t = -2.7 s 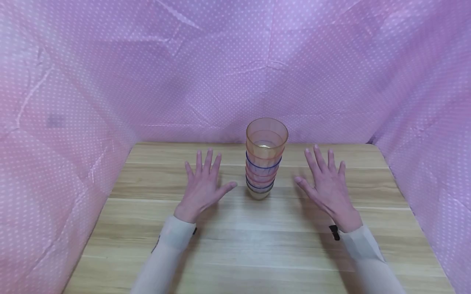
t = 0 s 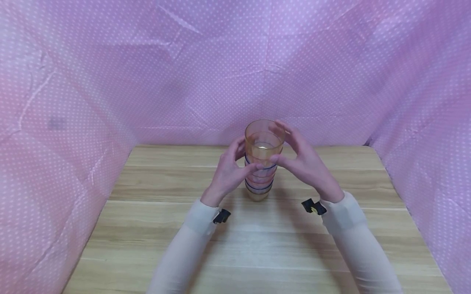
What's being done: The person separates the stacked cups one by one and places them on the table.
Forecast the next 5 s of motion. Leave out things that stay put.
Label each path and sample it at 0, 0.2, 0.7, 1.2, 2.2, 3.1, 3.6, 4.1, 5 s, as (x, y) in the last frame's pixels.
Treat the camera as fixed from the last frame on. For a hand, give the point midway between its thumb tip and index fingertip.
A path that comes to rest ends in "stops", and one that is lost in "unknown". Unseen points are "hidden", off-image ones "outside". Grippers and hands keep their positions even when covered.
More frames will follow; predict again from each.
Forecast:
translucent yellow cup: (264, 140) (264, 140) (264, 140) (264, 140) (264, 138) (269, 130) (284, 127) (300, 130) (314, 145)
right hand: (271, 140) (270, 141) (268, 141) (268, 142) (269, 140) (276, 130) (293, 128) (309, 134) (322, 148)

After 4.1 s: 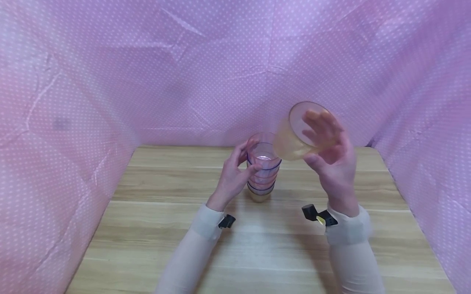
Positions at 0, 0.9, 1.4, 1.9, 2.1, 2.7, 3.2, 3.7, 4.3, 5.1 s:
translucent yellow cup: (303, 131) (320, 146) (317, 152) (313, 159) (310, 162) (304, 169) (301, 173) (299, 175) (295, 180) (294, 185)
right hand: (313, 134) (326, 149) (322, 156) (316, 164) (314, 167) (309, 171) (303, 173) (302, 174) (298, 178) (300, 180)

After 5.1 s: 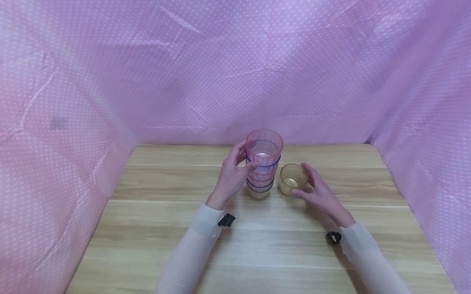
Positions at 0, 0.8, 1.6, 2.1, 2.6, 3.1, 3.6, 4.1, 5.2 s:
right hand: (298, 177) (293, 158) (272, 150) (269, 146) (266, 148) stops

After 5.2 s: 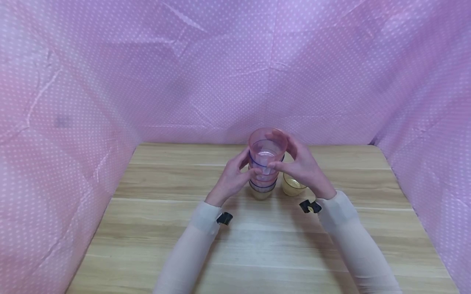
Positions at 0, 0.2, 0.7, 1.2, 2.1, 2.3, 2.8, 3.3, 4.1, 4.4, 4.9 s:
translucent pink cup: (267, 147) (268, 146) (268, 144) (271, 142) (280, 140) (284, 139) (298, 142) (313, 145) (329, 149) (333, 150) (339, 153)
right hand: (268, 148) (269, 148) (269, 146) (272, 143) (284, 140) (287, 141) (300, 143) (315, 147) (331, 152) (335, 153) (341, 155)

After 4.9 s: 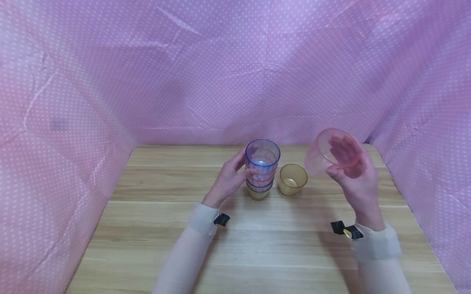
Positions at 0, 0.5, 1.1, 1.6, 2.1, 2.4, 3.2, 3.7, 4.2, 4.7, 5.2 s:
translucent pink cup: hidden (337, 158) (337, 165) (332, 168) (323, 171) (322, 174) (319, 179) stops
right hand: (336, 154) (339, 157) (341, 164) (338, 167) (327, 174) (327, 176) (325, 181) (324, 181) (330, 175) (337, 167) (322, 163)

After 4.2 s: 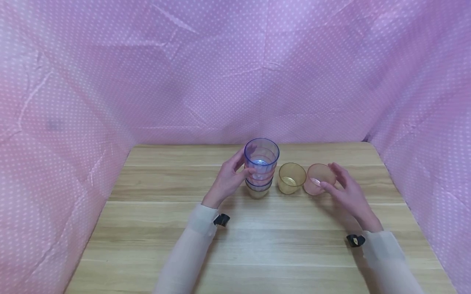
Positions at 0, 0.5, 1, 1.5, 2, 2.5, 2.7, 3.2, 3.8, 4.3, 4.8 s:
right hand: (329, 173) (336, 165) (322, 162) (293, 158) (272, 156) (266, 153) stops

